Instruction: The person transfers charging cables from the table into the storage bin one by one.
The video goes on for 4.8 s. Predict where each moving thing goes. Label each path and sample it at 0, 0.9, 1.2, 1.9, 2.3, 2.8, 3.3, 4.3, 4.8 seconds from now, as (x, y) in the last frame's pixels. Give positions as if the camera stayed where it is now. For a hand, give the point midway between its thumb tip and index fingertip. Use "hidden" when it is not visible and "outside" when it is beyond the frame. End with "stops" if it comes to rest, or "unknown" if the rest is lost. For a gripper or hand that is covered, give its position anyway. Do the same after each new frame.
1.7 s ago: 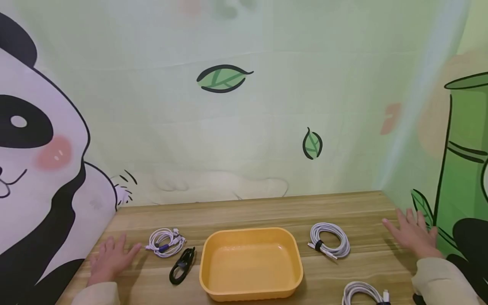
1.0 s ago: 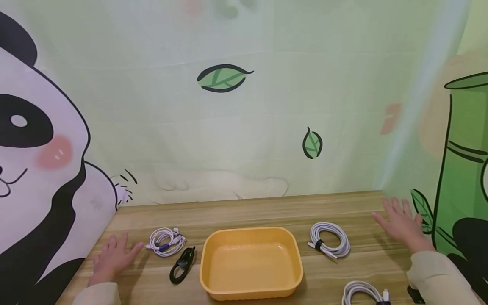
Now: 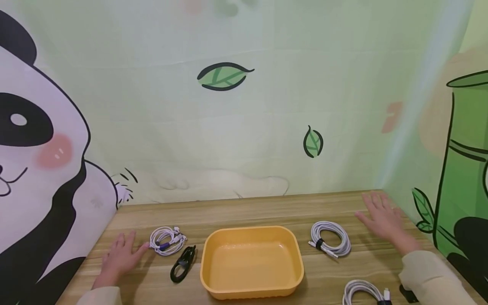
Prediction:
left hand: (147, 230) (149, 228) (150, 227) (154, 227) (154, 229) (155, 230) (155, 232) (158, 233) (162, 233)
right hand: (348, 198) (330, 200) (328, 201) (321, 205) (316, 208) (312, 210) (308, 213) (301, 218) (299, 221)

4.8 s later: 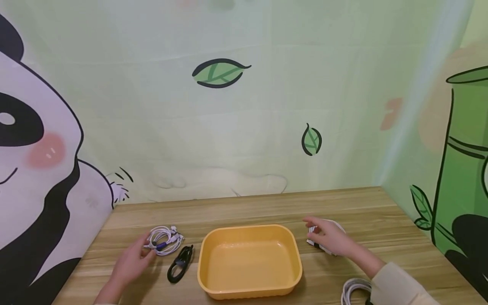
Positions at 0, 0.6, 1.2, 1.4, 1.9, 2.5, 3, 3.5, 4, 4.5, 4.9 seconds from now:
left hand: (158, 233) (162, 235) (164, 237) (165, 238) (167, 241) (170, 243) (177, 246) (179, 249) stops
right hand: (297, 220) (293, 223) (291, 226) (290, 227) (289, 229) (288, 233) stops

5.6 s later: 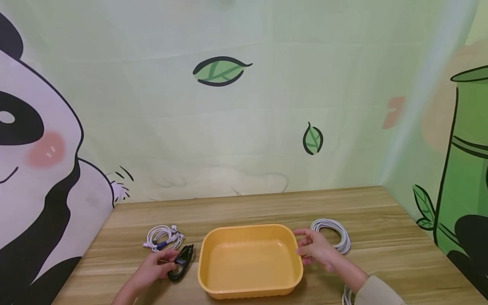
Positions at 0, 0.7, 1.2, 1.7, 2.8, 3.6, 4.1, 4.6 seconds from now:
black coiled cable: (181, 263) (181, 260) (181, 253) (187, 247) (204, 248) (218, 257) (224, 265) (227, 273)
left hand: (181, 250) (179, 248) (180, 243) (185, 237) (200, 237) (215, 244) (220, 251) (224, 257)

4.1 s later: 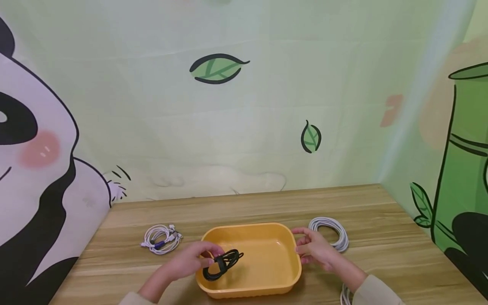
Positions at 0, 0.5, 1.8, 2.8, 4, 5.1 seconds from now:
black coiled cable: (222, 264) (225, 272) (228, 282) stops
left hand: (218, 250) (222, 256) (223, 266) (224, 268) (228, 262) (221, 242)

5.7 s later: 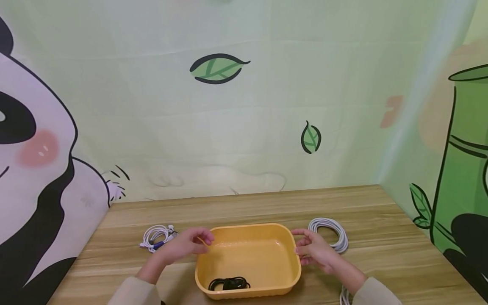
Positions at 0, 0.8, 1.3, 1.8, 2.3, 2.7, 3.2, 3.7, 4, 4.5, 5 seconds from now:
left hand: (211, 238) (194, 229) (184, 224) (174, 220) (165, 221) (158, 223) (153, 225) (152, 228) (153, 229) stops

